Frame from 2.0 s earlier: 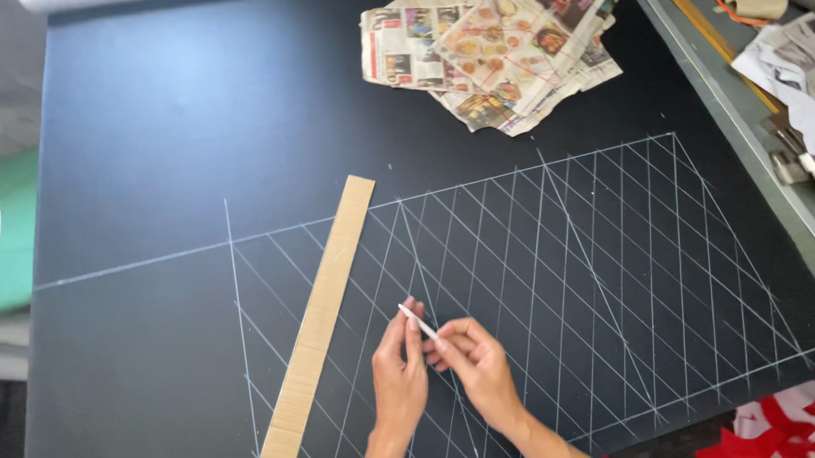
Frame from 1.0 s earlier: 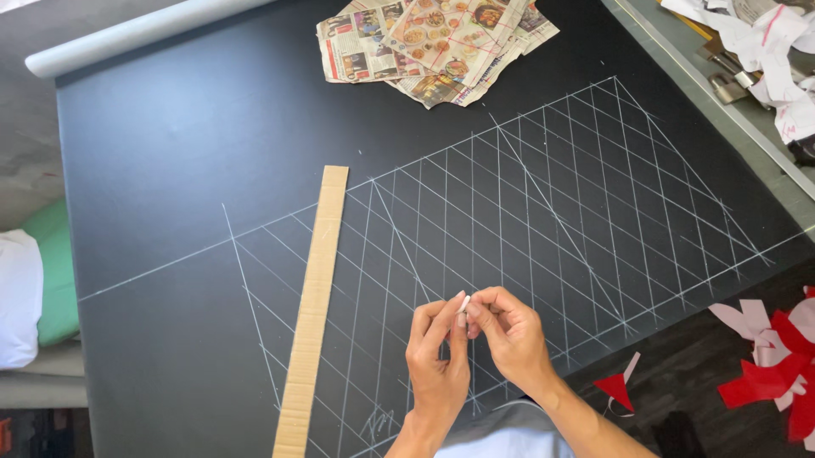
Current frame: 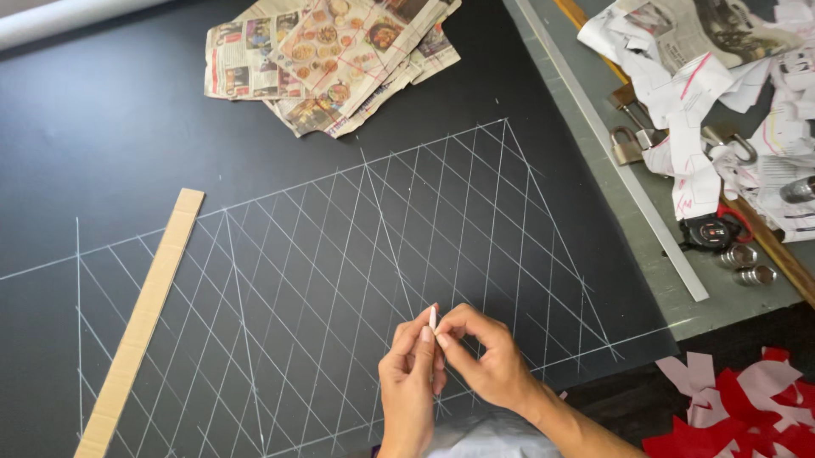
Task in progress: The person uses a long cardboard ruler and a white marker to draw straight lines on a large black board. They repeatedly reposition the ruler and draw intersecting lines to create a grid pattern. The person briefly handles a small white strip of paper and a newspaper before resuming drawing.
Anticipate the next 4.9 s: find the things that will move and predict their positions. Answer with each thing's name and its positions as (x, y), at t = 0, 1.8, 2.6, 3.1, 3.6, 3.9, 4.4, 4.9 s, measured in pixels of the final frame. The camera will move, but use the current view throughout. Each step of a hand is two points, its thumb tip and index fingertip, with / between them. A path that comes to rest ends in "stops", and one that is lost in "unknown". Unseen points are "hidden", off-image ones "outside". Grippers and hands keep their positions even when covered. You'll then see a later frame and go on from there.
white marking pencil: (432, 323) outside (405, 302) (415, 306) (418, 299) (417, 302) (431, 305) (413, 318)
left hand: (429, 336)/(439, 314) outside (394, 303)/(395, 294) (401, 309)/(403, 307) (411, 309)/(410, 304) (407, 304)/(408, 298) (406, 302)/(409, 299) (402, 306)/(397, 298)
right hand: (443, 338)/(442, 333) outside (417, 312)/(402, 306) (425, 310)/(414, 307) (430, 306)/(422, 303) (426, 308)/(419, 305) (433, 307)/(426, 302) (473, 287)/(469, 277)

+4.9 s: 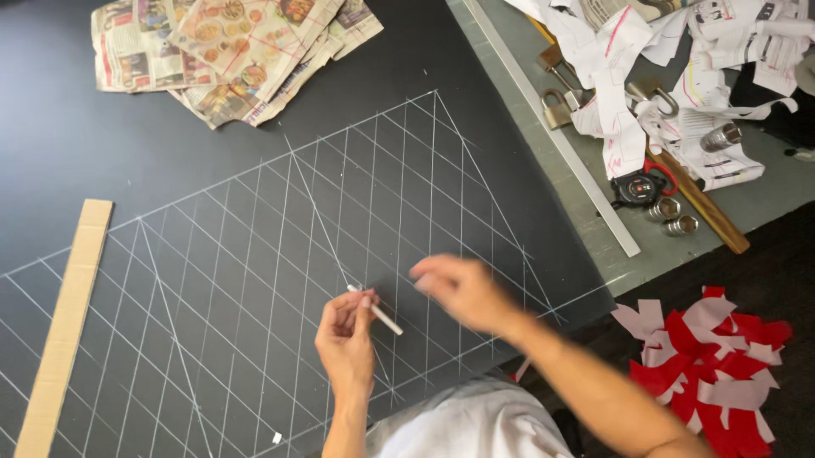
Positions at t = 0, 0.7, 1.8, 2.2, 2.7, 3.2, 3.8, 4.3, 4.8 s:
white marking pencil: (377, 312) (366, 340) (363, 354) (354, 357) (330, 344) (417, 232) (552, 59) (683, 19) (552, 142)
long white paper pattern with pink marks: (611, 87) (625, 67) (626, 71) (626, 71) (626, 71) (652, 79) outside outside outside
left hand: (365, 301)/(360, 293) (358, 324)/(344, 318) (357, 336)/(350, 328) (351, 342)/(348, 334) (345, 329)/(346, 324) (600, 92)/(565, 71) (568, 55)/(558, 49) outside (573, 122)/(557, 122)
right hand: (438, 274)/(434, 263) (631, 144)/(641, 124) (663, 129)/(657, 122) (633, 149)/(642, 140) (661, 93)/(673, 80) (615, 62)/(632, 38) outside (718, 30)/outside outside

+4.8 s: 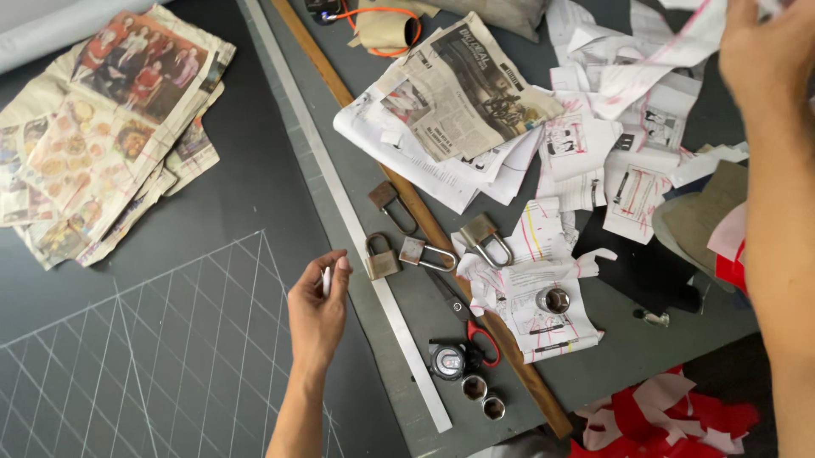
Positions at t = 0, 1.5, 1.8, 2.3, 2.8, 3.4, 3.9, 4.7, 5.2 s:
white marking pencil: (326, 282) (278, 440) outside outside outside outside outside (311, 451) (311, 451)
peeled white pencil wrapper strip: hidden hidden hidden outside outside (356, 419) hidden hidden hidden
left hand: (345, 262)/(346, 254) (296, 423)/(305, 415) outside/(264, 453) outside outside outside outside/(310, 451) (299, 457)/(308, 449) (307, 455)/outside
right hand: (732, 12)/outside (292, 429)/(280, 420) (261, 455)/(265, 453) outside outside (389, 406)/(380, 405) outside outside/(317, 449) (316, 455)/(318, 448)

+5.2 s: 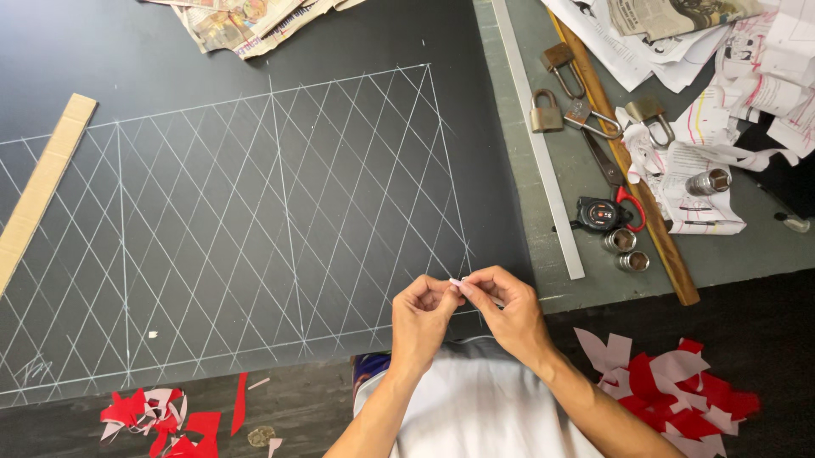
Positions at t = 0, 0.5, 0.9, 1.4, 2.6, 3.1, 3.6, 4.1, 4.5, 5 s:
white marking pencil: (460, 285) (466, 285) (471, 280) (475, 272) (481, 255) (489, 250) (480, 238) (465, 218) (446, 204) (436, 200)
peeled white pencil wrapper strip: hidden (458, 285) (457, 282) (455, 277) (441, 258) (440, 250) (428, 243) (407, 230) (389, 222) (372, 223)
left hand: (457, 287)/(457, 292) (457, 289)/(458, 295) (452, 289)/(451, 296) (443, 288)/(443, 292) (417, 280)/(417, 284) (409, 279)/(411, 284) (388, 276)/(391, 281) (366, 273)/(368, 277) (343, 268)/(347, 272) (321, 273)/(323, 276)
right hand: (466, 288)/(465, 284) (470, 287)/(465, 279) (470, 290)/(469, 274) (474, 274)/(473, 269) (474, 242)/(462, 241) (485, 232)/(473, 225) (478, 222)/(467, 226) (458, 214)/(449, 205) (444, 198)/(438, 192) (437, 183)/(421, 195)

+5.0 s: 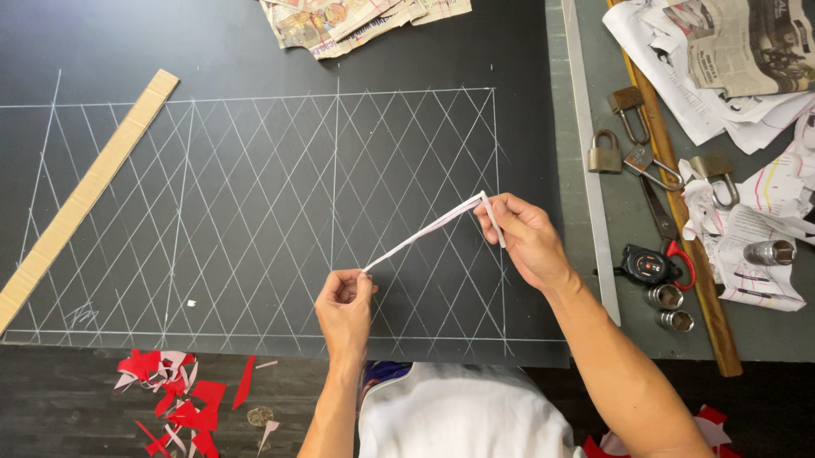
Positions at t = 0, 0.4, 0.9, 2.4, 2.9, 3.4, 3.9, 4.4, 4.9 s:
white marking pencil: (493, 219) (515, 212) (616, 206) (449, 261) (461, 273) (448, 281) (403, 313) (384, 251) (384, 174)
red-handled scissors: (666, 229) (666, 229) (666, 229) (763, 212) (514, 272) (493, 263) (597, 232) (517, 213) hidden
peeled white pencil wrapper strip: (424, 232) (352, 283) hidden hidden hidden hidden hidden hidden hidden
left hand: (365, 273)/(366, 276) (331, 306)/(332, 305) (329, 361)/(330, 352) (456, 264)/(454, 239) (468, 276)/(470, 240) (452, 283)/(457, 247) (401, 298)/(410, 289) (374, 261)/(372, 256) (62, 408)/(52, 414)
right hand: (497, 203)/(479, 212) (511, 195)/(487, 201) (609, 192)/(593, 181) (706, 202)/(710, 178) (499, 274)/(502, 280) (479, 269)/(481, 276) (584, 159)/(584, 167) (396, 256)/(393, 255) (381, 180)/(385, 162)

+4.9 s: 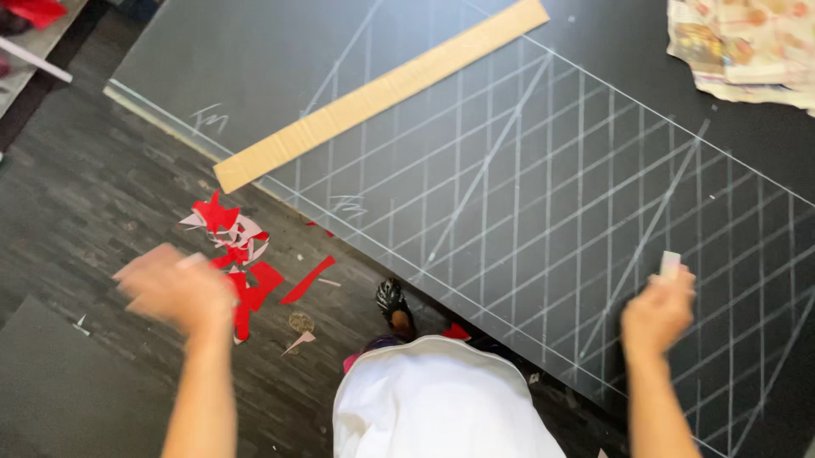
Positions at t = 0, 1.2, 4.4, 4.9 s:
white marking pencil: (669, 274) (574, 61) hidden hidden
long cardboard ruler: (382, 93) (412, 96) (401, 81) (404, 97)
left hand: (201, 257)/(186, 254) (334, 141)/(335, 111) (329, 140)/(344, 115) (399, 133)/(398, 118)
right hand: (661, 277)/(679, 263) (550, 90)/(558, 65) unknown

